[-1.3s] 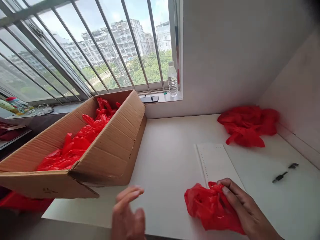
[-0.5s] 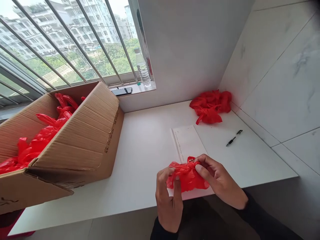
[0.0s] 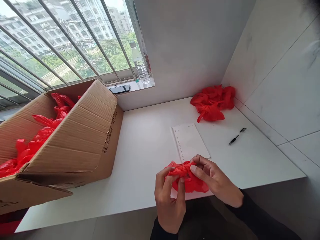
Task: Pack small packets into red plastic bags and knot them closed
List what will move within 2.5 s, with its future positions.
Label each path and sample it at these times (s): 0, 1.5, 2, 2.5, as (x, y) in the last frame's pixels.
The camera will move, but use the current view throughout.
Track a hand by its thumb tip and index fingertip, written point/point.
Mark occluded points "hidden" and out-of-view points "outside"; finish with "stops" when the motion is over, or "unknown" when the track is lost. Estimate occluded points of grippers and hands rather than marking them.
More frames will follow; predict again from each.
knotted red plastic bag: (188, 177) (148, 160) (128, 113) (129, 109)
left hand: (180, 182)/(182, 176) (140, 147)/(144, 149) (126, 112)/(122, 109) (140, 127)/(133, 119)
right hand: (192, 165)/(193, 173) (204, 163)/(204, 159) unknown

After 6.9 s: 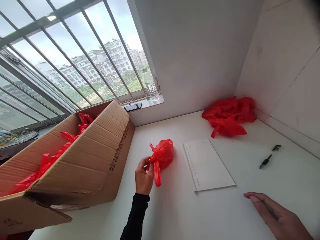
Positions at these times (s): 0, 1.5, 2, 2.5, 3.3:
knotted red plastic bag: (162, 155) (156, 170) (145, 130) stops
left hand: (154, 161)/(153, 159) (152, 159)/(148, 156) (147, 138)/(135, 130) (159, 152)/(149, 144) (161, 156)/(157, 151)

